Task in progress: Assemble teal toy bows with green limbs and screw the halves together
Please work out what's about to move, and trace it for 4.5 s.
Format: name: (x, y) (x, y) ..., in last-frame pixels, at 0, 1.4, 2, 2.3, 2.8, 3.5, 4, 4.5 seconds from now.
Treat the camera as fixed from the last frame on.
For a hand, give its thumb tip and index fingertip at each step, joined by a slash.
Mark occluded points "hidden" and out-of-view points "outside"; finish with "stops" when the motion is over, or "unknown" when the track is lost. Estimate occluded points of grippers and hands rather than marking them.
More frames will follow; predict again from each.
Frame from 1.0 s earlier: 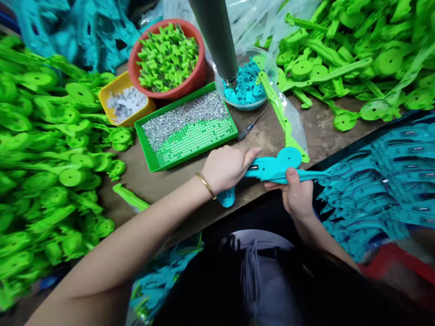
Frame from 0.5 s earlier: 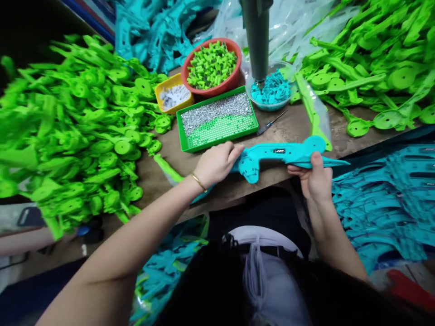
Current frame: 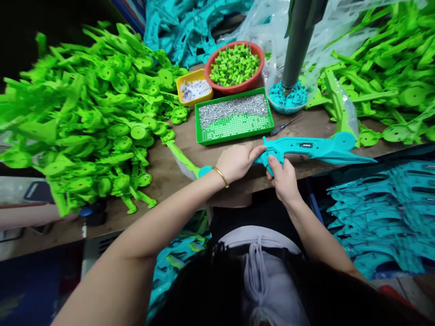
teal toy bow with green limbs: (272, 154) (262, 161) (245, 167) (246, 166) (246, 167) (246, 168) (248, 165) (252, 158)
dark grey electric screwdriver: (301, 27) (301, 27) (301, 27) (301, 27) (301, 27) (301, 27) (301, 27) (207, 51)
small teal plastic insert: hidden hidden hidden (286, 126) (266, 149) (270, 158) hidden hidden
left hand: (262, 150)/(249, 161) (235, 161)/(225, 173) (217, 161)/(213, 172) (218, 162)/(212, 173) (218, 162)/(212, 172) (217, 163)/(211, 173) (219, 160)/(213, 174) (217, 146)/(218, 150)
right hand: (270, 158)/(272, 170) (216, 217)/(221, 214) (292, 83)/(296, 83) (288, 126)/(285, 122) (266, 148)/(267, 144) (267, 157)/(263, 151) (293, 89)/(298, 82) (186, 77)/(197, 67)

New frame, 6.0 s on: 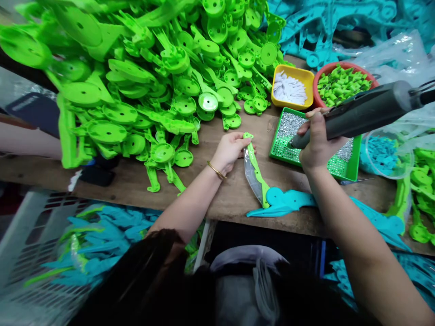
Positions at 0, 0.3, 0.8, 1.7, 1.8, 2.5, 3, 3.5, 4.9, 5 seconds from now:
teal toy bow with green limbs: (331, 203) (331, 203) (336, 205) (323, 202) (327, 203) (331, 194) (337, 198) (336, 198) (336, 203) (336, 203)
dark grey electric screwdriver: (353, 115) (352, 115) (364, 114) (303, 88) (311, 86) (345, 116) (355, 143) (329, 126) (357, 168) (358, 167)
left hand: (252, 140)/(252, 139) (254, 139)/(251, 139) (255, 142)/(255, 141) (263, 144)/(258, 145) (260, 142)/(257, 142) (265, 170)/(253, 149) (269, 174)/(256, 153) (269, 174)/(255, 155) (274, 182)/(257, 163) (274, 182)/(257, 163)
right hand: (315, 113)/(308, 101) (307, 115)/(301, 104) (342, 103)/(333, 78) (253, 102)/(263, 98) (270, 87)/(282, 82) (307, 113)/(316, 106) (293, 143)/(310, 127) (281, 132)/(295, 117) (292, 171)/(308, 154) (291, 172)/(307, 153)

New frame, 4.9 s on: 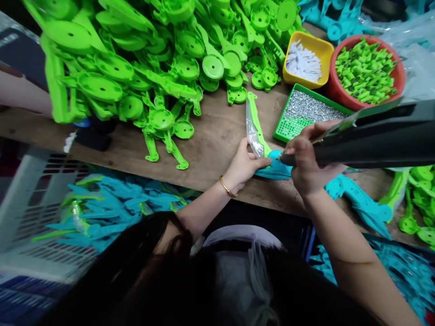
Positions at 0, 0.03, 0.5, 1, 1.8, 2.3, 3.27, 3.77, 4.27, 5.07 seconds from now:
teal toy bow with green limbs: (336, 186) (336, 186) (336, 179) (332, 178) (338, 191) (340, 188) (335, 183) (332, 196) (337, 194) (336, 178)
dark grey electric screwdriver: (370, 140) (372, 140) (393, 91) (375, 94) (377, 169) (384, 137) (392, 95) (349, 189) (379, 167) (385, 94)
left hand: (275, 161)/(259, 142) (275, 161)/(259, 142) (271, 158)/(261, 145) (269, 157)/(260, 146) (270, 157)/(262, 146) (269, 156)/(261, 147) (260, 168)/(253, 149) (258, 168)/(254, 151) (257, 168)/(252, 153) (260, 159)/(259, 149)
right hand: (299, 143)/(318, 126) (297, 144)/(317, 126) (353, 83)/(367, 79) (324, 94)/(333, 86) (301, 161)/(328, 140) unknown

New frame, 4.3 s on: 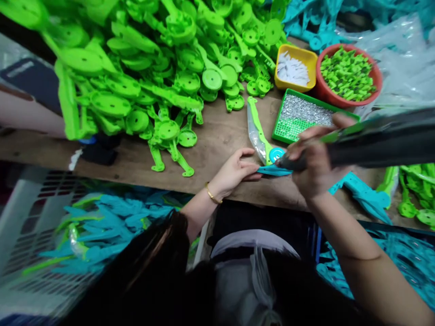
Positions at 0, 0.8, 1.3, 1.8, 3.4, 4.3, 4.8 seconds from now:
teal toy bow with green limbs: (340, 181) (336, 167) (319, 166) stops
dark grey electric screwdriver: (374, 144) (370, 87) (409, 144) (389, 128) hidden (398, 107) outside
left hand: (261, 165)/(255, 153) (264, 156)/(262, 147) (295, 171)/(289, 153) (295, 170)/(285, 155) (297, 162)/(290, 157) (300, 164)/(300, 136) (300, 166)/(303, 139)
right hand: (311, 139)/(335, 113) (322, 89)/(322, 93) (367, 138)/(394, 122) (321, 132)/(334, 116) unknown

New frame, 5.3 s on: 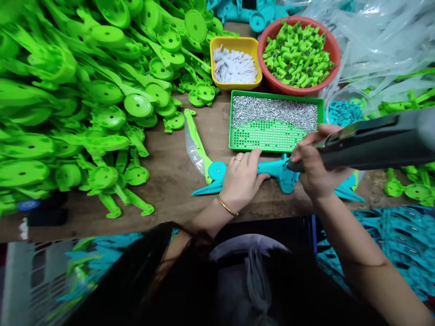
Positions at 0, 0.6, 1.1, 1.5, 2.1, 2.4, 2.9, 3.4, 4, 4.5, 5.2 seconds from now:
dark grey electric screwdriver: (370, 145) (363, 114) (397, 208) (388, 202) (371, 117) (369, 119) (366, 122) (428, 162) (430, 137) (396, 116) (428, 163)
left hand: (265, 173)/(259, 153) (288, 197)/(279, 160) (287, 192)/(279, 160) stops
right hand: (306, 144)/(326, 121) (311, 112)/(330, 99) (352, 200)/(379, 181) (315, 195)/(339, 176) (318, 114)/(335, 104) (317, 115)/(333, 106) (315, 119)/(326, 111) (381, 148)/(402, 134) (358, 133)/(375, 121) (338, 116)/(347, 106) (365, 156)/(384, 144)

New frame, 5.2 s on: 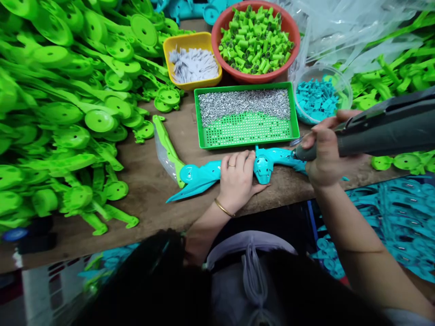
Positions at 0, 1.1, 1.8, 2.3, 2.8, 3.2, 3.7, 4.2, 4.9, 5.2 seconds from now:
teal toy bow with green limbs: (262, 164) (247, 170) stops
dark grey electric screwdriver: (377, 129) (340, 82) (382, 150) (386, 79) (389, 78) outside (432, 144) (423, 136) (411, 123) (377, 75)
left hand: (269, 182)/(256, 154) (265, 169)/(252, 157) (266, 169)/(254, 155) (266, 168)/(253, 155) (270, 169)/(255, 151) (306, 184)/(302, 151) (308, 180)/(301, 151) (308, 182)/(301, 151) (306, 181)/(301, 151) (305, 180)/(300, 154)
right hand: (319, 134)/(337, 117) (291, 91)/(293, 89) (314, 150)/(329, 135) (326, 88)/(342, 79) (331, 90)/(344, 76) (400, 137)/(417, 120) (358, 141)/(384, 124) (372, 135)/(383, 124) (361, 118)/(385, 99) (317, 88)/(330, 78)

